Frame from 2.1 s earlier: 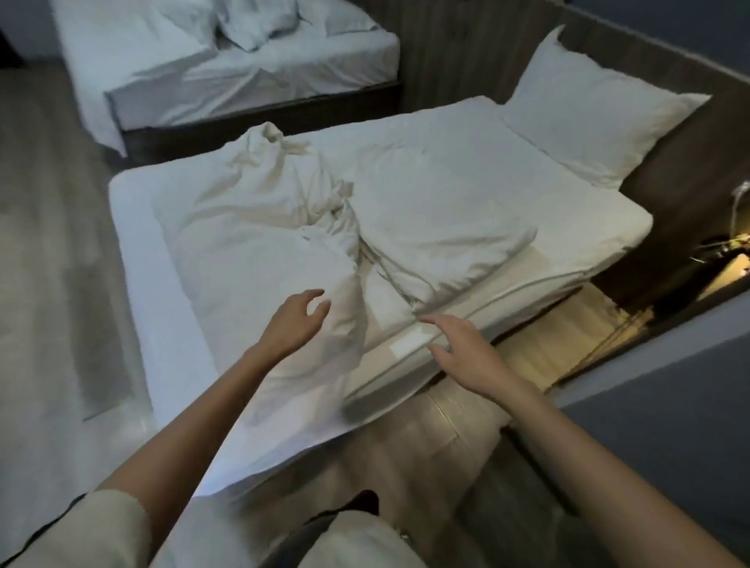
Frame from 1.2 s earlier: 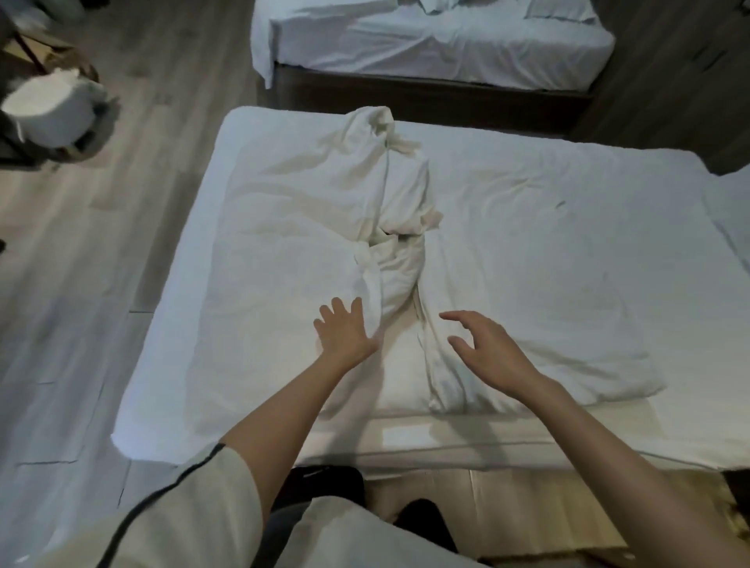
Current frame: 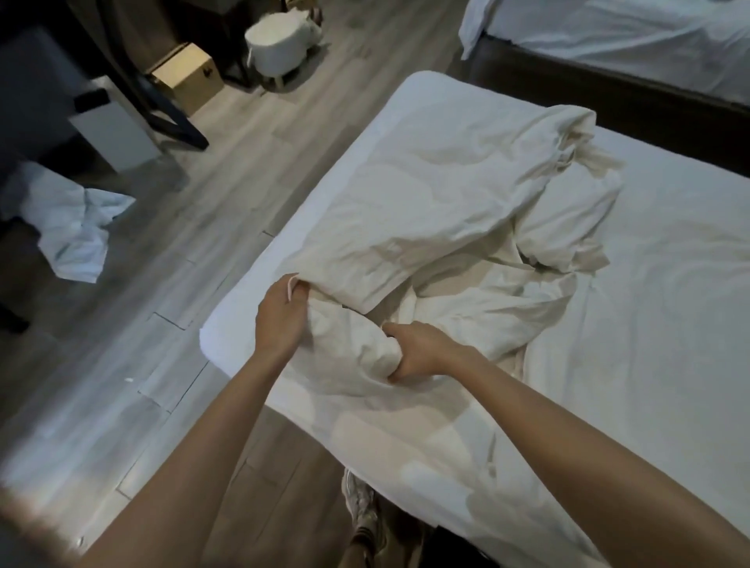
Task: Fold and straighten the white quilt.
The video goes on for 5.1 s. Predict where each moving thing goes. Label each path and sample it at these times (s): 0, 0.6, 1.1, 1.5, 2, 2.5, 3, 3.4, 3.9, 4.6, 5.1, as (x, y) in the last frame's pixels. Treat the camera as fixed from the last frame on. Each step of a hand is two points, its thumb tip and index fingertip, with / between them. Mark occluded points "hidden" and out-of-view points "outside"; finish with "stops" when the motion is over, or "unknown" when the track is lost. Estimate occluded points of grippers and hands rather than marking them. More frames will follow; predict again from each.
white quilt: (516, 287) (554, 341) (548, 330) (567, 324) (536, 295) (521, 273) (523, 281) (528, 300) (521, 293) (517, 322) (531, 330)
left hand: (298, 278)/(310, 274) (533, 430)/(537, 428) (513, 454)/(513, 411) (529, 349)/(513, 369) (527, 262)/(505, 216) (527, 213)/(538, 193) (549, 211)/(569, 197) (555, 219)/(570, 205) (545, 232)/(559, 213) (548, 328)/(501, 313) (551, 367)/(537, 358)
right hand: (384, 376)/(382, 346) (579, 492)/(554, 464) (577, 413)/(570, 398) (602, 320)/(597, 305) (579, 245)/(598, 237) (530, 223)/(547, 211) (558, 254)/(561, 243) (540, 315)/(561, 320) (532, 282)/(527, 275) (536, 249)/(548, 250) (574, 256)/(572, 266)

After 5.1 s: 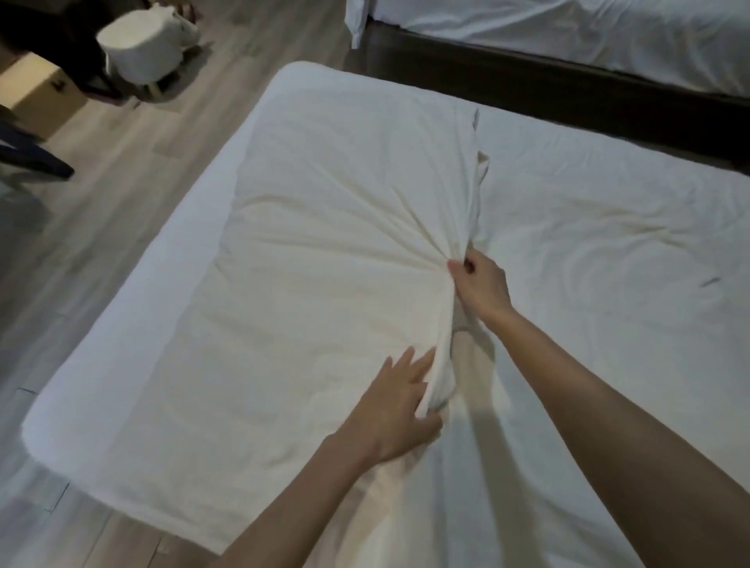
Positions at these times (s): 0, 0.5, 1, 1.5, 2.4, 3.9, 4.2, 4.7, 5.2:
white quilt: (451, 334) (443, 333) (447, 310) (447, 310) (447, 310) (456, 337) (446, 352) stops
left hand: (433, 415)/(426, 397) (430, 376)/(441, 381) (338, 191)/(333, 163) (361, 222)/(347, 194) (305, 448)/(299, 391) (129, 527)/(193, 437) (205, 531)/(221, 443) (217, 466)/(238, 417) (404, 463)/(428, 389)
right hand: (452, 263)/(453, 275) (446, 263)/(447, 222) (391, 174)/(389, 145) (408, 212)/(431, 195) (402, 406)/(411, 361) (340, 564)/(379, 518) (293, 512)/(313, 460) (317, 517)/(337, 466) outside/(557, 515)

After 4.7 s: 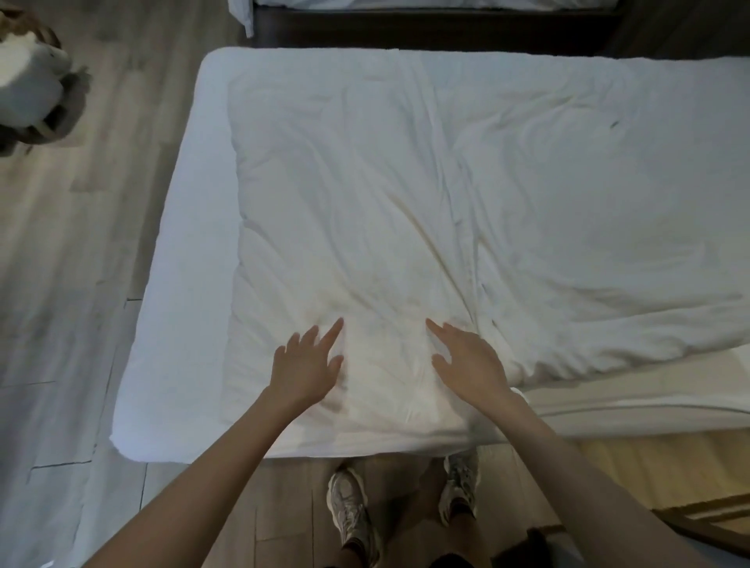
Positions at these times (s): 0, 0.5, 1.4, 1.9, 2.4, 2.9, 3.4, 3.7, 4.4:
white quilt: (463, 234) (463, 234) (443, 223) (443, 227) (477, 210) (453, 190) (363, 207) (356, 199) (346, 211)
left hand: (342, 351)/(339, 314) (500, 243)/(494, 194) (607, 225)/(584, 202) (611, 229)/(578, 205) (658, 149)/(626, 137) (462, 16)/(447, 11) (186, 237)/(207, 251) (243, 219)/(225, 243) (224, 218)/(224, 239)
right hand: (434, 350)/(431, 314) (594, 276)/(596, 242) (693, 224)/(703, 221) (679, 221)/(681, 239) (715, 143)/(710, 149) outside (224, 214)/(237, 160) (271, 220)/(264, 202) (440, 345)/(444, 313)

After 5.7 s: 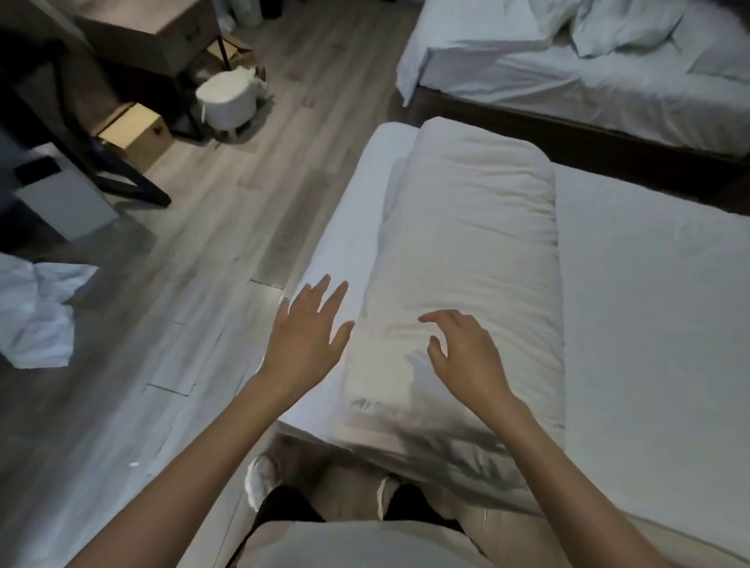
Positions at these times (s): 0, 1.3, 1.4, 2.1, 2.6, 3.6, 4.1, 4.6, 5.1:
white quilt: (463, 287) (463, 287) (463, 287) (463, 287) (452, 285) (443, 278) stops
left hand: (349, 322)/(341, 280) (272, 53)/(292, 36) (294, 51)/(313, 41) (429, 84)/(445, 86) (465, 133)/(460, 133) (442, 106)/(452, 112) (461, 13)/(480, 15) outside outside
right hand: (435, 336)/(422, 317) (324, 141)/(339, 127) (331, 134)/(348, 122) (381, 134)/(408, 131) (408, 169)/(445, 162) (427, 135)/(444, 139) (448, 50)/(464, 53) (458, 6)/(474, 9) (502, 23)/(516, 28)

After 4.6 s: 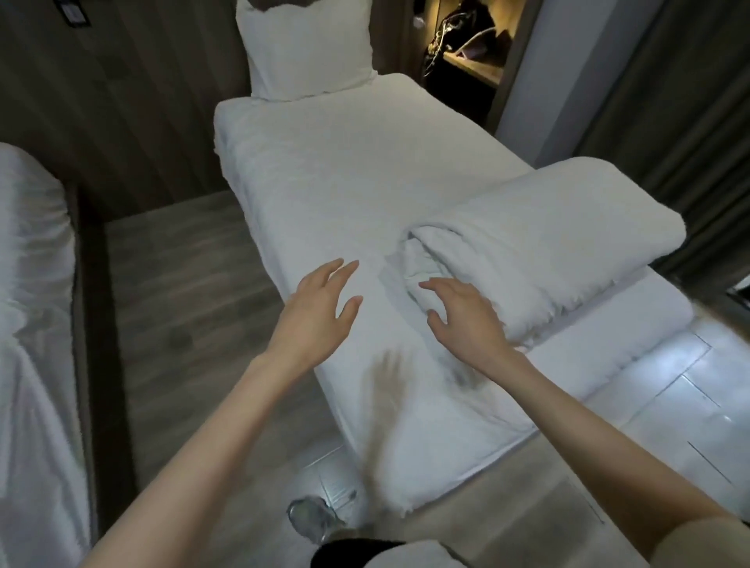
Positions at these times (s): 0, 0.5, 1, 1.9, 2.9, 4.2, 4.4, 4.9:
white quilt: (539, 252) (539, 252) (539, 252) (528, 254) (512, 237) (496, 226) (494, 228) (484, 214)
left hand: (357, 293)/(352, 256) (288, 234)/(297, 210) (342, 207)/(355, 196) (405, 219)/(409, 223) (386, 229)/(392, 229) (419, 217)/(437, 210) (413, 221)/(431, 217) (432, 261)/(466, 242)
right hand: (433, 310)/(423, 283) (361, 271)/(362, 250) (380, 256)/(391, 239) (429, 246)/(440, 232) (430, 250)/(431, 250) (431, 246)/(436, 239) (416, 246)/(425, 253) (414, 306)/(433, 304)

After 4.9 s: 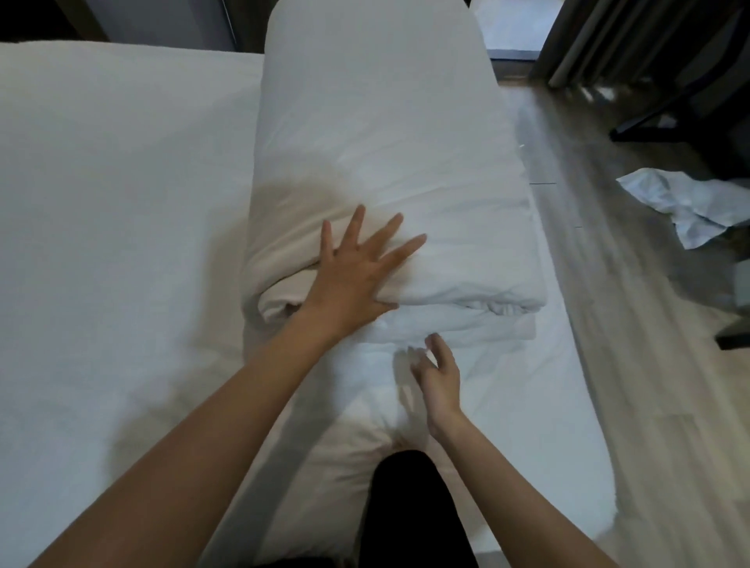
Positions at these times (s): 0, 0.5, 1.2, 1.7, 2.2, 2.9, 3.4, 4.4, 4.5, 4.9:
white quilt: (393, 170) (390, 165) (385, 145) (386, 150) (390, 155) (390, 155) (390, 155) (381, 165) stops
left hand: (395, 306)/(419, 235) (413, 328)/(415, 278) (287, 321)/(301, 282) (301, 335)/(299, 335) (377, 221)/(358, 188) (367, 236)/(365, 206) (324, 128)/(319, 87) (329, 121)/(270, 107) (330, 120)/(272, 111) (314, 105)/(272, 109)
right hand: (417, 369)/(425, 337) (407, 326)/(408, 312) (464, 285)/(445, 262) (442, 284)/(433, 291) (416, 223)/(423, 190) (452, 234)/(464, 207) (455, 137)/(468, 96) (456, 137)/(481, 157) (454, 140)/(477, 163) (453, 137)/(477, 156)

